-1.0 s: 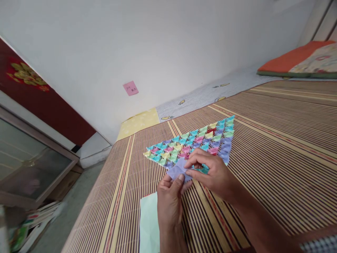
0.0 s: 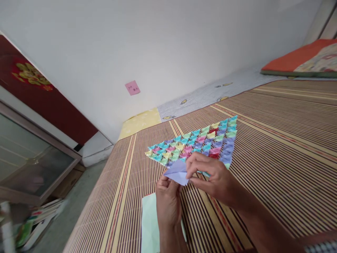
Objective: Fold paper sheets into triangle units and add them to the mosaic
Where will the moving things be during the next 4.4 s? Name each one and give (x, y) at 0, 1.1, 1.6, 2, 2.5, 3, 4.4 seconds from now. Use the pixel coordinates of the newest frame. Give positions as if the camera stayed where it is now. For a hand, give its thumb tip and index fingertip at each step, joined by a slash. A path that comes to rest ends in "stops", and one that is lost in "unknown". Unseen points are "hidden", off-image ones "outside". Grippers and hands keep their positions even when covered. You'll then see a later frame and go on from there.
left hand: (182, 172)/(178, 168) (170, 169)/(175, 168) (182, 170)/(177, 166) (181, 168)/(180, 165) (178, 171)/(177, 174) (177, 171)/(175, 169) (171, 170)/(168, 174)
right hand: (191, 176)/(190, 183) (189, 173)/(181, 179) (184, 162)/(189, 172) (183, 169)/(187, 170) (186, 167)/(188, 169) (184, 170)/(185, 171) (180, 170)/(188, 178)

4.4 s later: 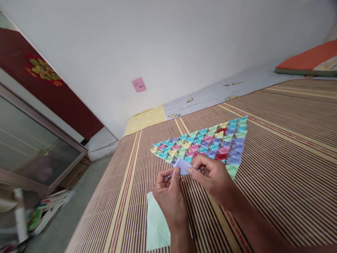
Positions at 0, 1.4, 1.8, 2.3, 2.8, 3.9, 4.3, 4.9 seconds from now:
lavender origami paper: (182, 167) (189, 177) (195, 182) (183, 172) (183, 174) (181, 165) (184, 165) (185, 170)
left hand: (178, 167)/(175, 171) (189, 171)/(187, 176) (195, 176)/(189, 180) (180, 169)/(178, 175) (178, 169)/(179, 177) (182, 165)/(174, 163) (190, 167)/(185, 168) (182, 171)/(181, 167)
right hand: (188, 168)/(196, 176) (197, 164)/(201, 170) (193, 164)/(205, 175) (188, 186)/(196, 190) (189, 174)/(194, 180) (188, 169)/(185, 169) (191, 169)/(186, 168) (193, 166)/(188, 167)

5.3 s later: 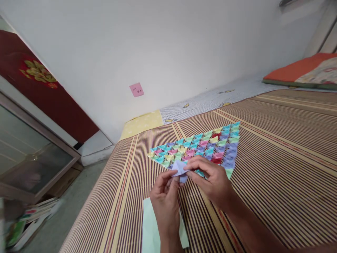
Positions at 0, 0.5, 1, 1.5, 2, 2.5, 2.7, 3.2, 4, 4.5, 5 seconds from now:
lavender origami paper: (180, 169) (182, 175) (182, 177) (189, 185) (193, 188) (182, 169) (182, 171) (179, 170) (181, 177) (178, 181) (183, 177)
left hand: (179, 174)/(176, 171) (178, 173)/(176, 178) (179, 173)/(173, 175) (184, 176)/(184, 179) (189, 178)/(186, 179) (179, 174)/(178, 174) (179, 173)/(176, 168) (176, 175)/(176, 173) (181, 174)/(178, 173) (176, 176)/(175, 177) (180, 172)/(180, 170)
right hand: (188, 170)/(185, 172) (186, 170)/(190, 177) (187, 172)/(191, 179) (188, 175)/(190, 176) (188, 172)/(195, 183) (184, 173)/(188, 175) (192, 168)/(185, 172) (186, 171)/(185, 174) (186, 175)/(189, 179) (189, 170)/(186, 166) (185, 176)/(180, 169)

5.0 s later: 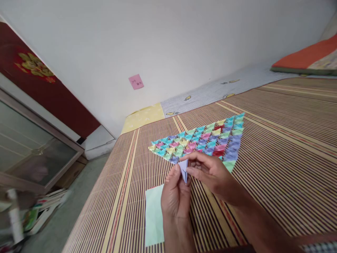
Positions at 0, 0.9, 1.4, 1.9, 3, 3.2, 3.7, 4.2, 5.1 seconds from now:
lavender origami paper: (184, 169) (186, 163) (182, 165) (180, 165) (180, 165) (180, 162) (183, 166) (184, 165) (183, 168)
left hand: (181, 164)/(181, 162) (184, 164)/(183, 165) (182, 163)/(179, 159) (186, 170)/(181, 156) (184, 167)/(180, 164) (183, 166)/(177, 159) (182, 166)/(179, 163) (184, 166)/(182, 164) (182, 165)/(177, 168)
right hand: (187, 168)/(181, 161) (191, 166)/(185, 165) (188, 164)/(181, 160) (187, 169)/(178, 162) (188, 167)/(183, 165) (189, 164)/(187, 166) (189, 165)/(186, 166) (191, 161)/(187, 164) (188, 163)/(188, 167)

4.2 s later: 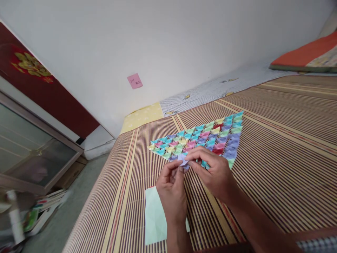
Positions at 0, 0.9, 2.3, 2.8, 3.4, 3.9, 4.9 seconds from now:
left hand: (183, 164)/(181, 162) (181, 164)/(177, 166) (179, 167)/(176, 163) (178, 166)/(177, 163) (178, 163)/(176, 162) (175, 163)/(181, 167) (181, 165)/(181, 165)
right hand: (190, 159)/(187, 162) (187, 162)/(187, 165) (186, 161)/(185, 166) (185, 162)/(185, 167) (189, 161)/(189, 165) (186, 163)/(190, 167) (184, 167)/(182, 165)

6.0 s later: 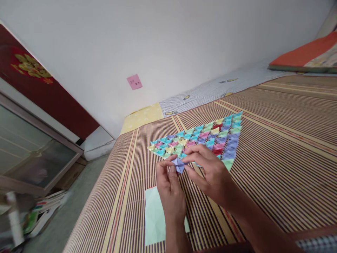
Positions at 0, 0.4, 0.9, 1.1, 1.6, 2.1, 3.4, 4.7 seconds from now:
lavender origami paper: (179, 165) (183, 163) (182, 165) (184, 166) (187, 166) (187, 168) (185, 167) (181, 164)
left hand: (174, 165)/(174, 167) (179, 164)/(183, 165) (176, 163)/(177, 167) (177, 163)/(177, 167) (179, 162)/(179, 157) (177, 162)/(183, 159) (141, 171)/(145, 168) (143, 170)/(147, 167)
right hand: (189, 163)/(183, 164) (188, 164)/(184, 168) (188, 162)/(185, 164) (186, 161)/(183, 163) (184, 164)/(183, 164) (185, 167)/(181, 166) (192, 163)/(188, 168) (183, 161)/(184, 162)

